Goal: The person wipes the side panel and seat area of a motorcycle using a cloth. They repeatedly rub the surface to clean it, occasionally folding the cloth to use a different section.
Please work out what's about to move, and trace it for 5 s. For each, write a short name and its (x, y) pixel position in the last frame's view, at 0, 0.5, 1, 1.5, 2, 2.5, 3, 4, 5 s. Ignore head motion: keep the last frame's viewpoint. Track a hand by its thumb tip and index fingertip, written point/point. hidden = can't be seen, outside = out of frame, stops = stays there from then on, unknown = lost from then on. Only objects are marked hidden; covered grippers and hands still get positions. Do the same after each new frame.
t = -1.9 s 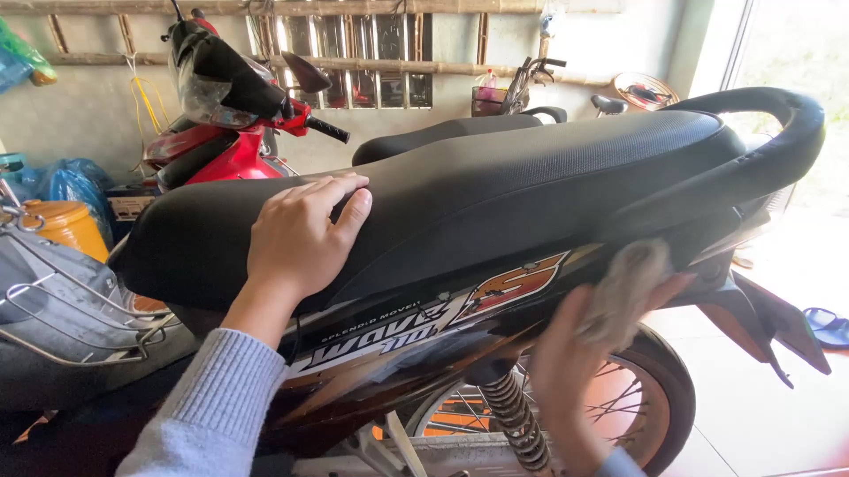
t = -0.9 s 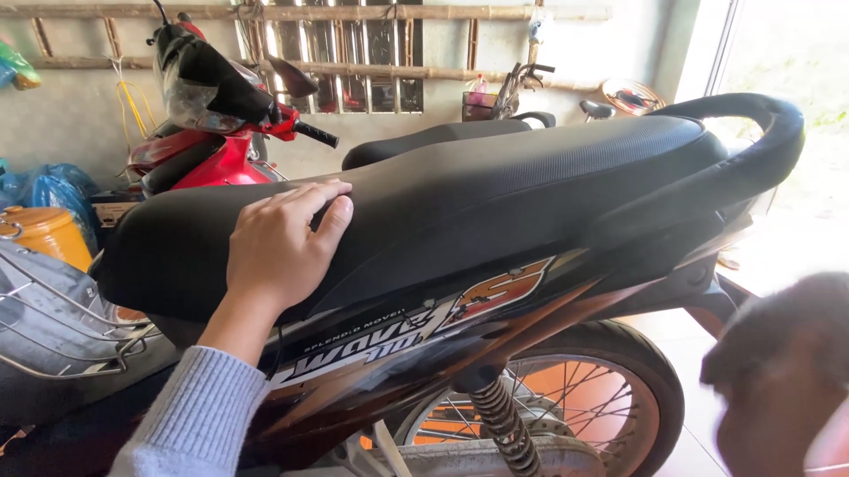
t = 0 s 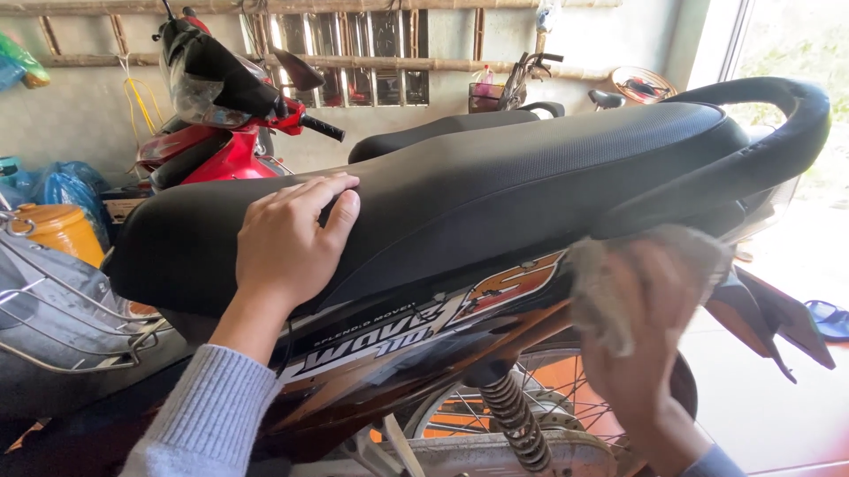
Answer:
grey cleaning cloth: (643, 278) (591, 293) (592, 304) (529, 317) (436, 362) (432, 367) (521, 320) (763, 256) (506, 307)
right hand: (585, 298)/(594, 263) (561, 304)/(554, 269) (540, 325)/(562, 274) (493, 348)/(487, 297) (419, 383)/(401, 341) (434, 377)/(391, 361) (506, 346)/(487, 309) (698, 255)/(723, 247) (477, 342)/(471, 292)

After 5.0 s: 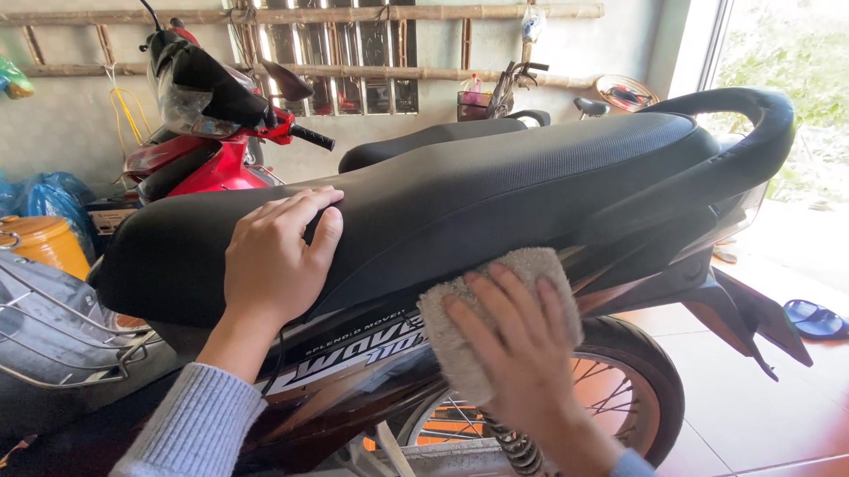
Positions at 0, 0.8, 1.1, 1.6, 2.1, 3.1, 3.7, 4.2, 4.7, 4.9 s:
grey cleaning cloth: (497, 315) (597, 290) (609, 289) (613, 291) (575, 297) (522, 310) (659, 277) (638, 284) (574, 299) (583, 295)
right hand: (470, 351)/(462, 301) (536, 301)/(570, 269) (589, 299)/(610, 266) (578, 323)/(581, 264) (545, 292)/(542, 267) (512, 353)/(497, 291) (631, 284)/(638, 257) (594, 289)/(635, 276) (573, 311)/(587, 258) (542, 329)/(556, 273)

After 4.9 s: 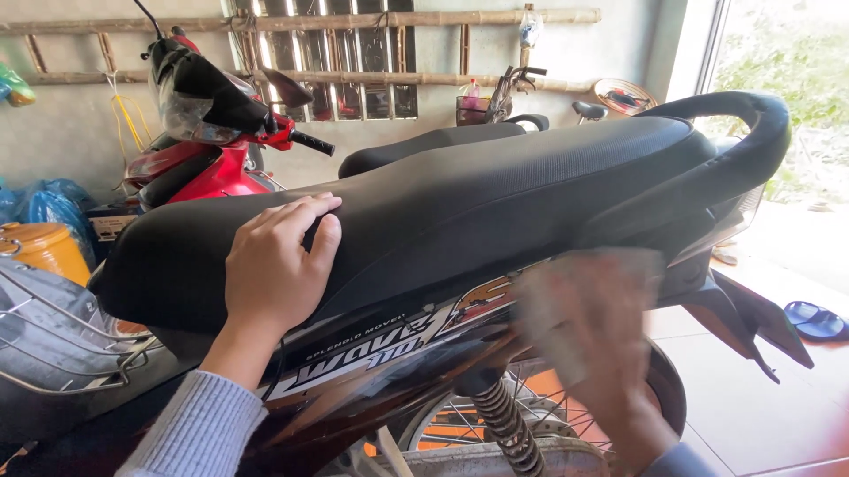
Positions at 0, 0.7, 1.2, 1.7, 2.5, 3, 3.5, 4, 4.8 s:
grey cleaning cloth: (584, 305) (492, 320) (490, 331) (577, 309) (561, 316) (662, 268) (666, 274) (581, 299) (504, 318)
left hand: (329, 220)/(339, 205) (329, 219)/(339, 204) (328, 219)/(339, 203) (330, 220)/(342, 204) (327, 220)/(338, 204) (327, 221)/(338, 204) (326, 219)/(338, 204) (319, 220)/(331, 204) (312, 227)/(331, 210)
right hand: (543, 339)/(557, 283) (442, 353)/(461, 294) (457, 361)/(458, 306) (532, 337)/(529, 295) (524, 337)/(535, 301) (617, 265)/(616, 251) (611, 280)/(629, 264) (520, 325)/(537, 272) (465, 360)/(465, 298)

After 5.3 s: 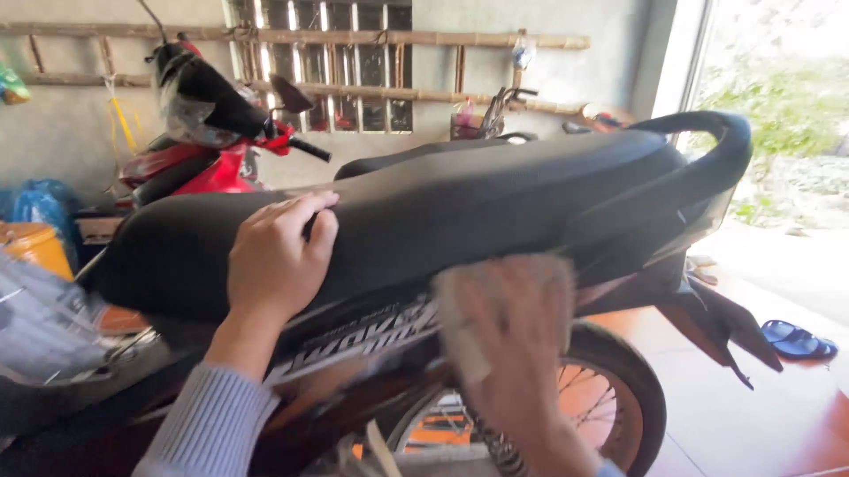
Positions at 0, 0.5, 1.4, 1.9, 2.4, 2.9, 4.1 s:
grey cleaning cloth: (501, 311) (483, 284) (431, 289) (309, 291) (390, 318) (359, 348) (341, 339)
left hand: (325, 213)/(338, 198) (336, 240)/(329, 201) (476, 361)/(416, 266) (327, 325)/(333, 257) (402, 341)/(431, 311) (391, 363)/(411, 329) (404, 354)/(375, 307)
right hand: (521, 307)/(508, 300) (453, 292)/(454, 269) (447, 274)/(416, 296) (470, 286)/(462, 251) (467, 342)/(469, 263) (462, 343)/(469, 262) (455, 350)/(465, 262)

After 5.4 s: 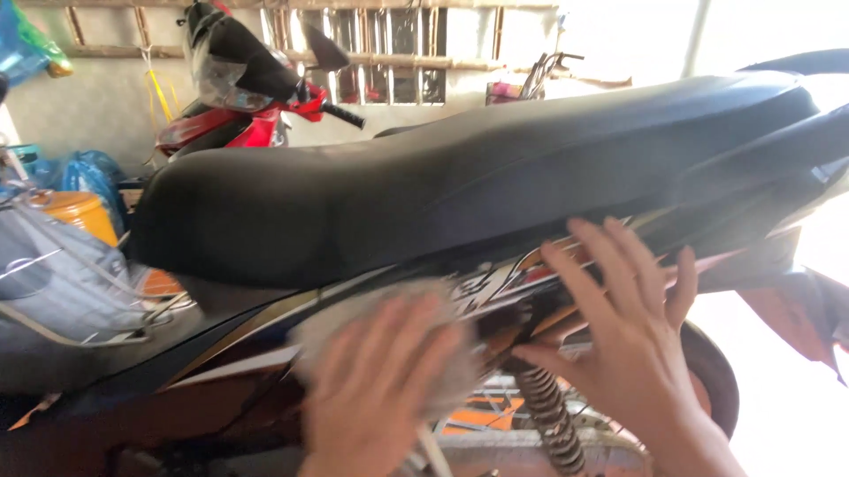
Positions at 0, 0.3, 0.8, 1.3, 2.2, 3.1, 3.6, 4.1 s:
grey cleaning cloth: (385, 344) (456, 325) (433, 326) (461, 306) (522, 316) (568, 299) (627, 287) (691, 256)
left hand: (435, 363)/(459, 326) (479, 348)/(519, 305) (464, 354)/(498, 306) (499, 345)/(524, 280) (386, 315)/(396, 282) (362, 300)/(340, 248) stops
right hand: (519, 351)/(551, 255) (527, 335)/(546, 262) (529, 340)/(552, 262) (532, 335)/(556, 324) (438, 374)/(472, 294) (496, 328)/(535, 265) (564, 304)/(604, 248) (596, 283)/(656, 222)

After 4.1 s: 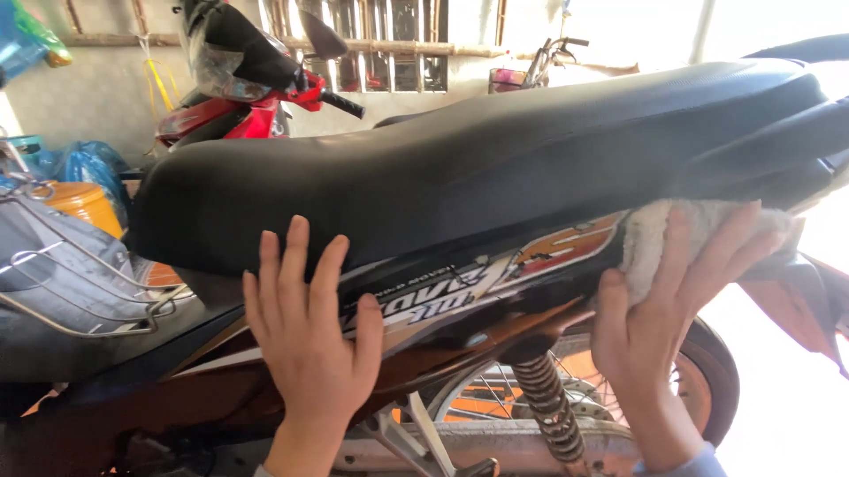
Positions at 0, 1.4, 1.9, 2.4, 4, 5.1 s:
grey cleaning cloth: (696, 249) (635, 266) (573, 293) (565, 296) (628, 298) (512, 295)
right hand: (599, 277)/(661, 215) (557, 305)/(601, 237) (523, 335)/(555, 265) (531, 331)/(561, 270) (579, 311)/(678, 281) (478, 331)/(510, 259)

